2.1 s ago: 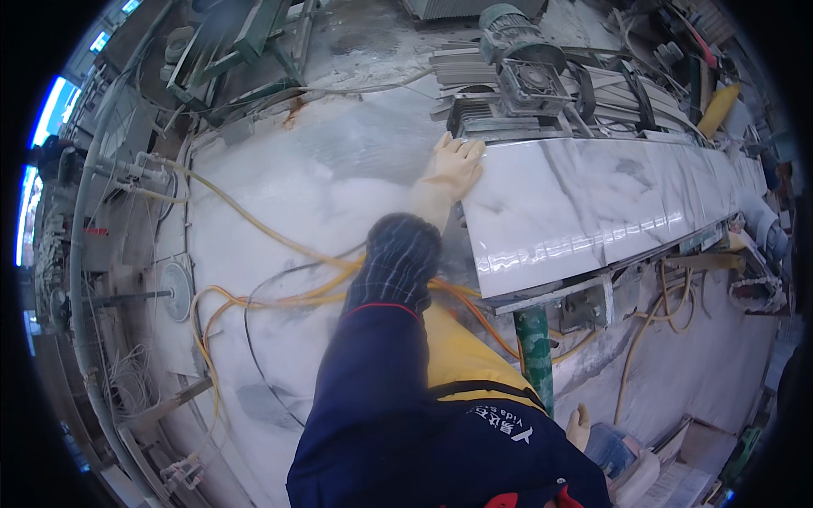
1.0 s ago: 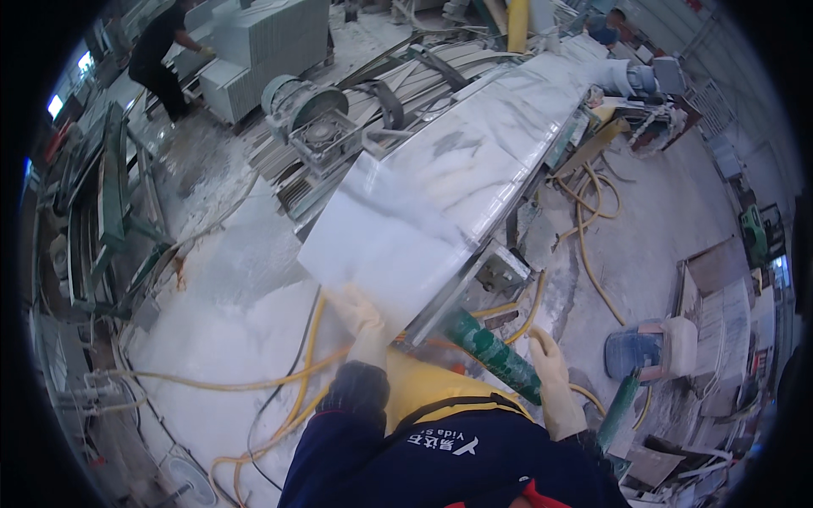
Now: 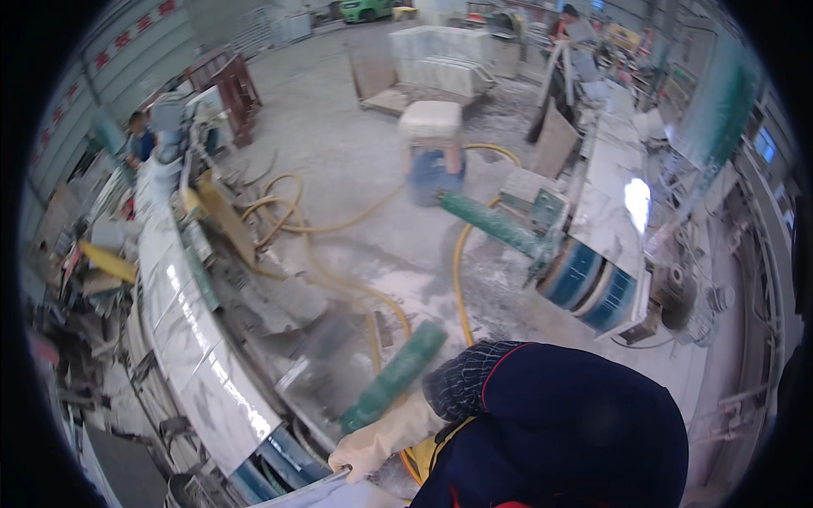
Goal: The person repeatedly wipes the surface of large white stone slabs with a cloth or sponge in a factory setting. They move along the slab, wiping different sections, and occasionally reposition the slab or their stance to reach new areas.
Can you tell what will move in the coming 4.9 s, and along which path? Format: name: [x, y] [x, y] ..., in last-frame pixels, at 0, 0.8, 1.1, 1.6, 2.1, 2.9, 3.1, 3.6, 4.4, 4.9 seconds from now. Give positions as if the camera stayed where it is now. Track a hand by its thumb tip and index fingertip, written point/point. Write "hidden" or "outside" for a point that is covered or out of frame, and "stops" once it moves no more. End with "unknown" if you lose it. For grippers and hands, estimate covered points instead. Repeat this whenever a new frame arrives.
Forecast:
white marble tile with grey veins: [302, 493] [536, 276] [570, 293] [570, 308] [576, 301] [576, 295] [579, 293] [584, 286] [578, 280] [579, 281]
left hand: [317, 492]/[310, 493] [473, 280]/[471, 285] [529, 267]/[530, 277] [538, 269]/[537, 279] [542, 266]/[540, 274] [532, 272]/[526, 275] [532, 293]/[525, 292] [538, 280]/[531, 294] [516, 292]/[516, 299] [439, 353]/[438, 355]
right hand: [355, 479]/[342, 470] [592, 318]/[587, 323] [601, 353]/[596, 359] [591, 368]/[587, 370] [599, 355]/[595, 358] [611, 329]/[601, 341] [612, 331]/[600, 340] [620, 298]/[631, 287] [589, 254]/[596, 239] [590, 247]/[599, 235]

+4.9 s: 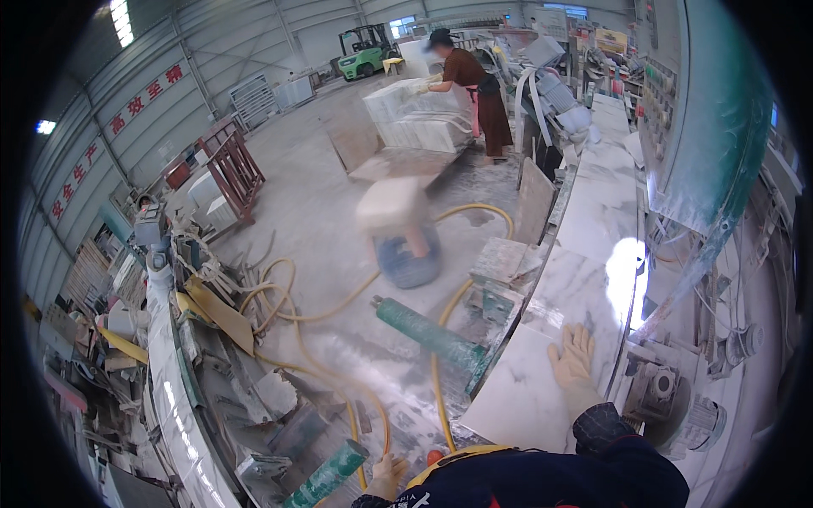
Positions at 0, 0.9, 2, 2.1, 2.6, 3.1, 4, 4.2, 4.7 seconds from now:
white marble tile with grey veins: [536, 391] [533, 381] [538, 378] [538, 378] [541, 384] [552, 351] [560, 358] stops
left hand: [390, 453]/[394, 453] [390, 447]/[397, 449] [396, 468]/[403, 468] [396, 474]/[402, 474] outside outside outside outside outside
right hand: [553, 349]/[568, 329] [552, 337]/[566, 316] [560, 325]/[571, 307] [561, 323]/[572, 305] [563, 319]/[574, 302] [550, 308]/[555, 299] [442, 421]/[448, 415] [379, 398]/[384, 394] [434, 411]/[442, 408]

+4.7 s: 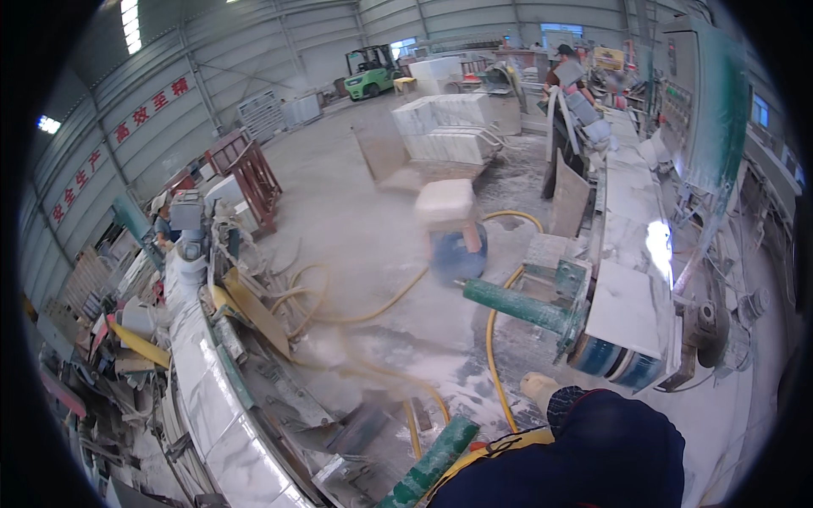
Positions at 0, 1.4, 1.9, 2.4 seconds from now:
right hand: [517, 383]/[520, 382] [473, 373]/[474, 373] [378, 420]/[374, 416] [312, 493]/[303, 474]

